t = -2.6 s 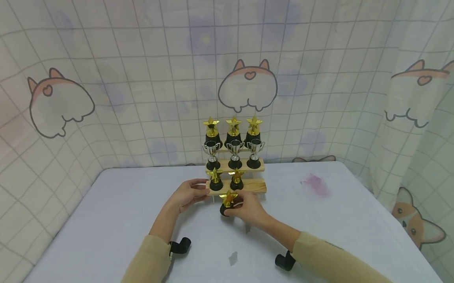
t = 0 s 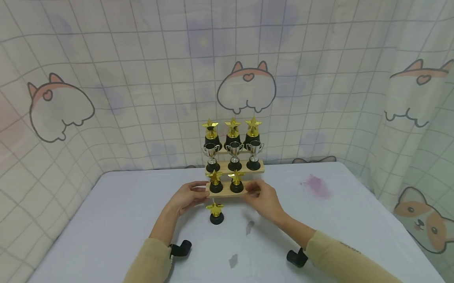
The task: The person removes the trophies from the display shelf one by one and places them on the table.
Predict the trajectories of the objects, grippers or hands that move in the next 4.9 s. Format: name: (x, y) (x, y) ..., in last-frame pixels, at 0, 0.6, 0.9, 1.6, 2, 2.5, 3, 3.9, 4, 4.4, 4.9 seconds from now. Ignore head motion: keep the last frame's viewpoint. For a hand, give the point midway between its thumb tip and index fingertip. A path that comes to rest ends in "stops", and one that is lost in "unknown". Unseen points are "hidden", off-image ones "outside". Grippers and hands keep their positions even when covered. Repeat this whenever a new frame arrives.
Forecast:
small gold star trophy: (236, 182) (236, 182) (236, 182) (237, 182) (237, 182) (238, 183) (241, 187) (239, 201) (239, 203) (236, 207) (234, 209)
right hand: (243, 190) (242, 182) (238, 182) (235, 183) (235, 183) (237, 184) (240, 189) (236, 203) (236, 205) (234, 208) (232, 210)

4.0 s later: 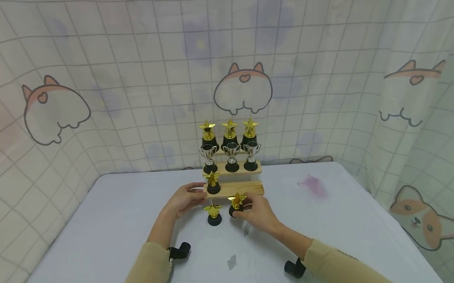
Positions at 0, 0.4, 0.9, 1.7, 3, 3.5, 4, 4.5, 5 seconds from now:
small gold star trophy: (236, 204) (234, 208) (232, 210) stops
right hand: (234, 206) (231, 209) (230, 211) (229, 212) (235, 201) (233, 190) (222, 184) (216, 183) (214, 184)

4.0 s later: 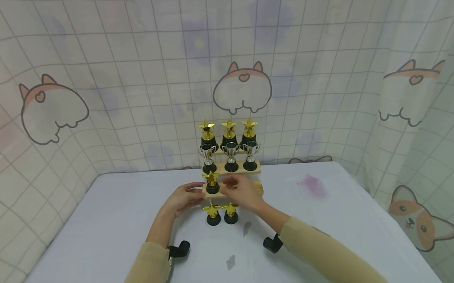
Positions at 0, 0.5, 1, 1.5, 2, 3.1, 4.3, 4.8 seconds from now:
small gold star trophy: (212, 182) (211, 182) (211, 184) (211, 184) (212, 184) (224, 185) (251, 190) (256, 198)
right hand: (221, 183) (216, 182) (213, 183) (211, 185) (211, 186) (222, 183) (248, 190) (253, 199)

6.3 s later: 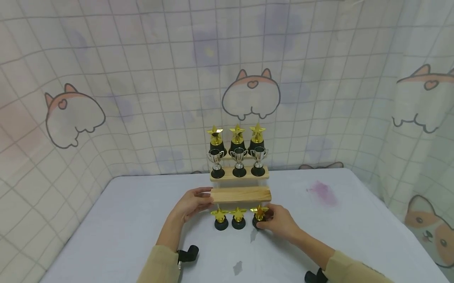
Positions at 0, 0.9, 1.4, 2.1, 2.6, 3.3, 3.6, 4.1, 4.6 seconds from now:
silver cup trophy: (258, 162) (258, 162) (258, 162) (258, 162) (258, 162) (258, 162) (259, 162) (262, 164) (264, 171)
right hand: (257, 214) (261, 212) (270, 190) (262, 169) (258, 164) (256, 164) (257, 165) (260, 167) (260, 174)

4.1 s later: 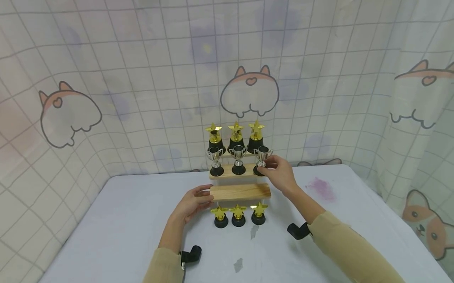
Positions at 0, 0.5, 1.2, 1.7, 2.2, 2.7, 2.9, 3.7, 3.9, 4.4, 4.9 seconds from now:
silver cup trophy: (261, 161) (263, 168) (259, 184) (255, 191) (243, 206) (233, 219) (229, 222) (220, 234) (221, 233) (221, 232) (220, 229)
right hand: (259, 165) (260, 172) (256, 187) (251, 194) (240, 207) (230, 221) (227, 224) (219, 233) (219, 234) (220, 230) (219, 229)

